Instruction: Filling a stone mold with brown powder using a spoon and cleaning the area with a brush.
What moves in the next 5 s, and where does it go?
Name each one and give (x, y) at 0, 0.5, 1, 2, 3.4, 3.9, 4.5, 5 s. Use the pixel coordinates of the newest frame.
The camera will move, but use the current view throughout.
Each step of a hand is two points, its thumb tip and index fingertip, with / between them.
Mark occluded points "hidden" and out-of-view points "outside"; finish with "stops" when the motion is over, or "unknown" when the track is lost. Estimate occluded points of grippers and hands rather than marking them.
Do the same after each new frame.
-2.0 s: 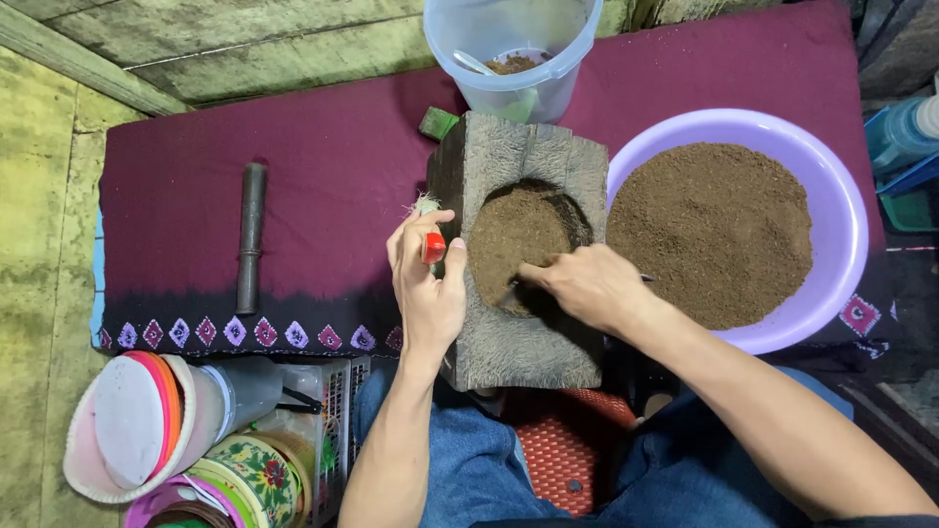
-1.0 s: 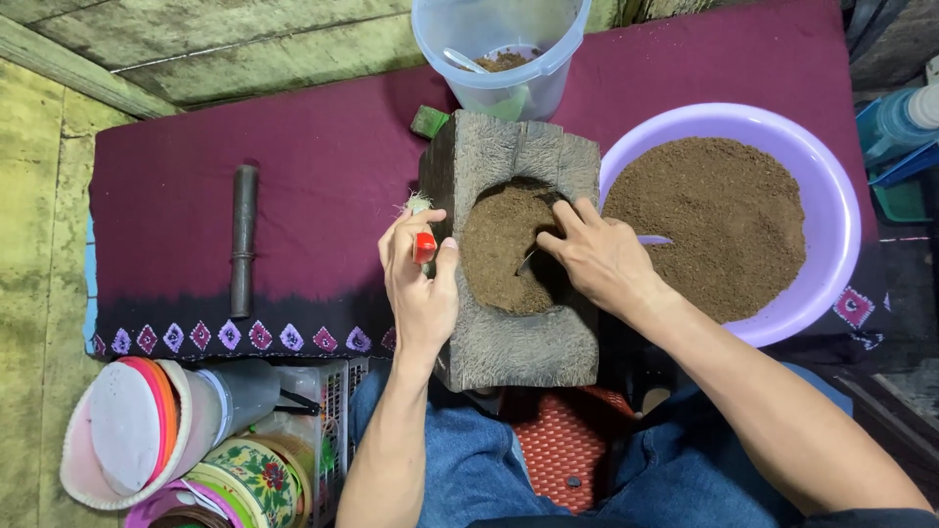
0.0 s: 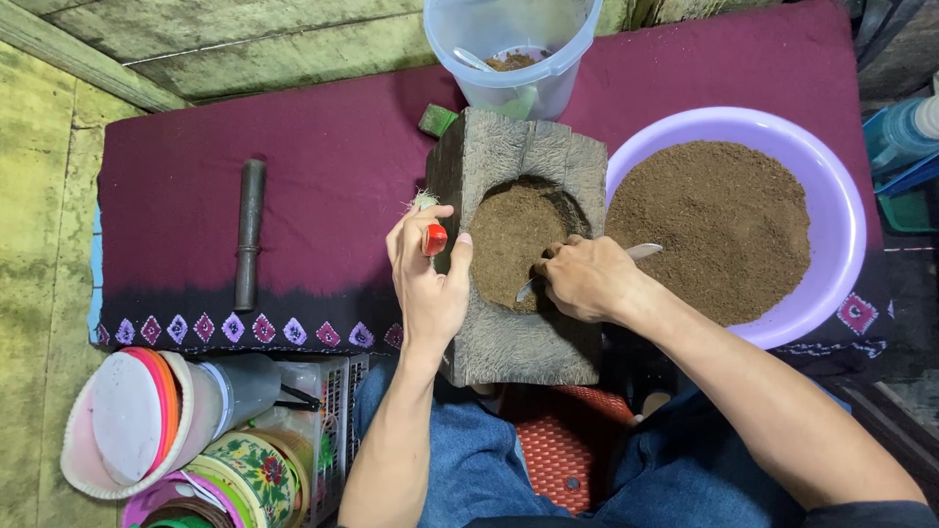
paintbrush with red-tipped wooden handle: (430, 224) (415, 235) (547, 301) (501, 241) (440, 221) (443, 224) stops
metal spoon: (584, 270) (572, 276) (687, 240) (759, 224) (614, 246) (620, 260) (615, 261) (610, 253)
left hand: (469, 237)/(451, 238) (444, 239)/(433, 246) (545, 334)/(549, 277) (534, 231)/(506, 233) (447, 223)/(458, 228) (464, 226)/(458, 231) (472, 230)/(459, 231) (476, 231)/(460, 234)
right hand: (566, 282)/(575, 283) (546, 300)/(568, 302) (641, 237)/(647, 247) (746, 207)/(738, 199) (578, 237)/(571, 229) (584, 249)/(579, 250) stops

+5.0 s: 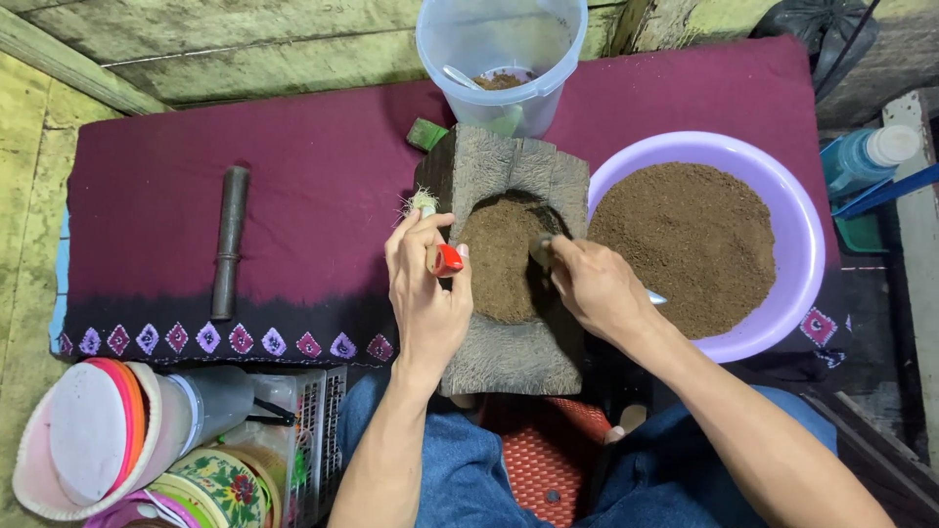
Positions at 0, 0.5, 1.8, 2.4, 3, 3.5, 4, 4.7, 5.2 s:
metal spoon: (590, 271) (581, 255) (592, 264) (548, 250) (546, 251) (569, 259) (578, 284) (569, 273) (576, 296)
right hand: (558, 266)/(558, 265) (551, 251)/(552, 248) (556, 264)/(554, 256) (530, 246)/(520, 229) (518, 242)/(518, 241) (555, 259)/(540, 243) (555, 273)/(540, 263) (546, 268)/(537, 257) (549, 290)/(541, 292)

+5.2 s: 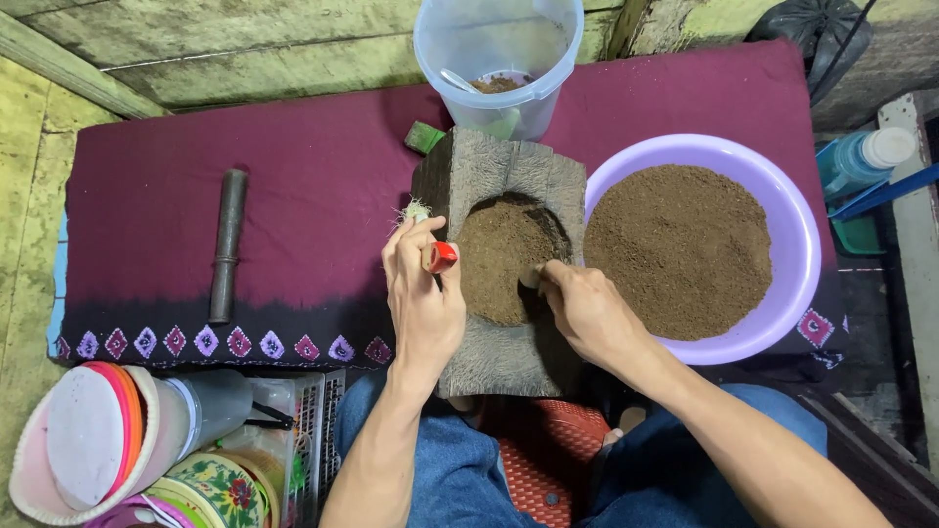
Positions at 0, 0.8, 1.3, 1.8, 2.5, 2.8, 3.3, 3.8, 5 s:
metal spoon: (572, 296) (577, 287) (581, 285) (576, 255) (596, 262) (593, 285) (585, 288) (588, 298) (574, 264)
left hand: (453, 243)/(443, 251) (462, 249)/(452, 251) (475, 254)/(452, 253) (476, 257)/(452, 255) stops
right hand: (546, 290)/(538, 292) (555, 280)/(544, 276) (550, 283)/(546, 280) (545, 247)/(546, 239) (562, 251)/(561, 256) (566, 271)/(565, 269) (567, 292)/(559, 284) (561, 296)/(560, 297) (555, 264)/(551, 256)

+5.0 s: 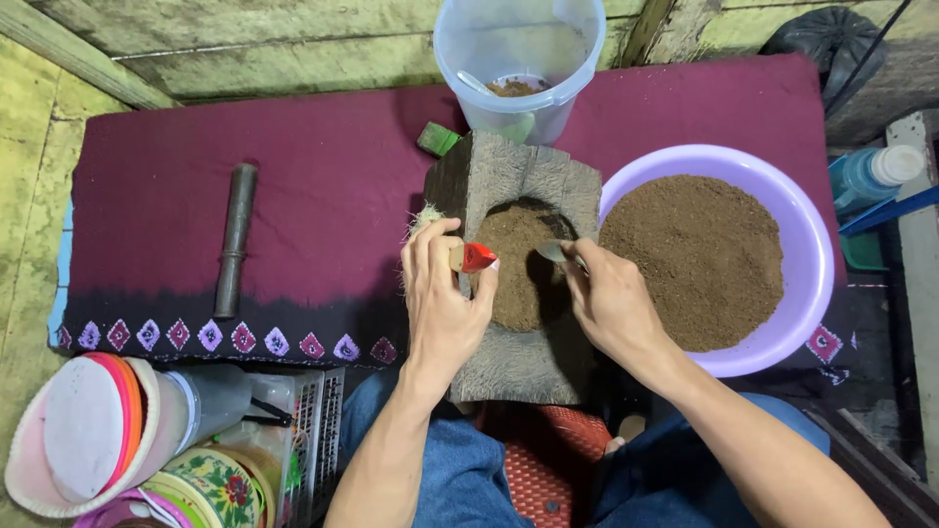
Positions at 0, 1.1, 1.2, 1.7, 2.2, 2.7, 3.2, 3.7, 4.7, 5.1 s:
metal spoon: (587, 268) (575, 310) (577, 310) (585, 326) (584, 335) (588, 325) (585, 327) (582, 319) (602, 287) (552, 291)
right hand: (567, 267)/(564, 260) (554, 311)/(547, 305) (555, 310)/(548, 306) (562, 322)/(556, 321) (563, 335)/(555, 335) (568, 325)/(559, 326) (564, 324)/(560, 330) (562, 313)/(553, 316) (570, 310)/(564, 312) (516, 300)/(514, 293)

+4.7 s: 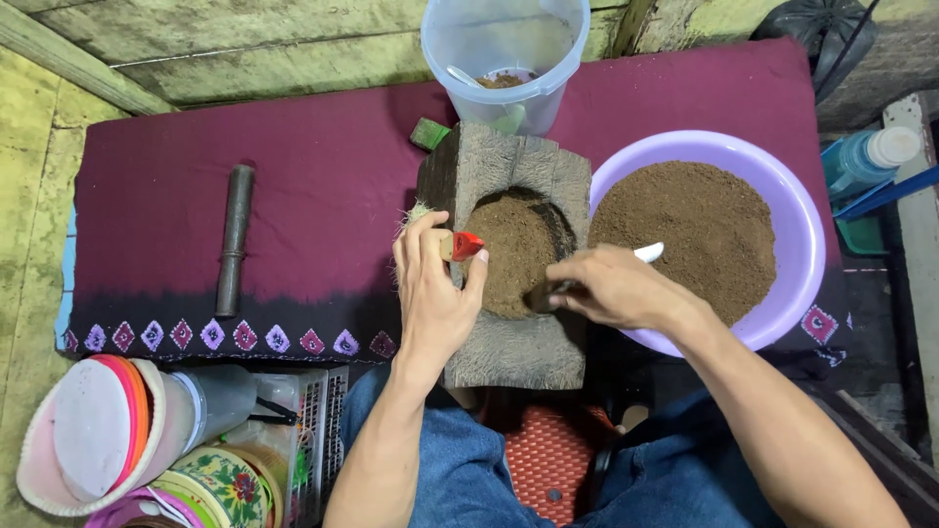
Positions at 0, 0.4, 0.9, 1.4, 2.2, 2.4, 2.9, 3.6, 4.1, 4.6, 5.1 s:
metal spoon: (593, 274) (543, 280) (543, 270) (552, 258) (558, 258) (546, 260) (557, 262) (526, 264) (537, 257) (557, 276) (557, 265)
right hand: (562, 298)/(556, 301) (508, 290)/(506, 283) (512, 298)/(513, 291) (521, 295)/(521, 284) (529, 299)/(530, 288) (518, 296)/(517, 282) (524, 298)/(524, 283) (484, 277)/(481, 259) (496, 266)/(494, 249) (507, 309)/(507, 295) (509, 296)/(508, 281)

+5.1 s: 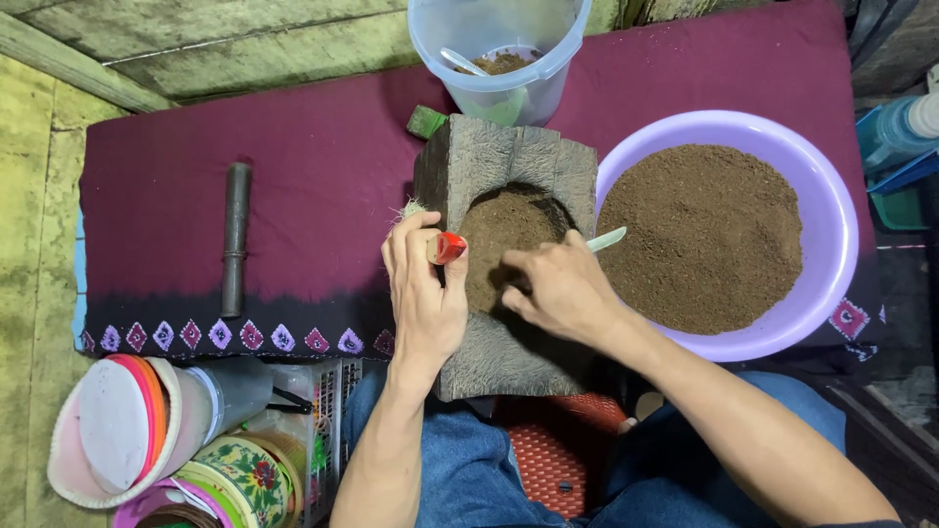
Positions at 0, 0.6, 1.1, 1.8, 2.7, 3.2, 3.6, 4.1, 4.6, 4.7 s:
paintbrush with red-tipped wooden handle: (431, 246) (427, 248) (432, 249) (424, 254) (466, 306) (572, 291) (541, 240) (477, 261) (412, 243) (416, 240)
metal spoon: (560, 260) (565, 237) (585, 243) (603, 243) (583, 284) (641, 250) (749, 238) (761, 222) (606, 224) (612, 229)
left hand: (468, 242)/(453, 249) (466, 241)/(449, 249) (473, 246)/(450, 251) (436, 252)/(441, 263) (498, 317)/(453, 260) (559, 324)/(568, 270) (548, 253)/(534, 222) (499, 253)/(457, 238) (429, 236)/(414, 220) (440, 236)/(422, 216)
right hand: (511, 294)/(510, 278) (522, 282)/(522, 262) (546, 267)/(548, 244) (575, 237)/(562, 239) (553, 295)/(554, 295) (598, 263)/(593, 263) (714, 238)/(709, 234) (725, 182)/(712, 189) (579, 217)/(560, 205) (574, 228)/(558, 217)

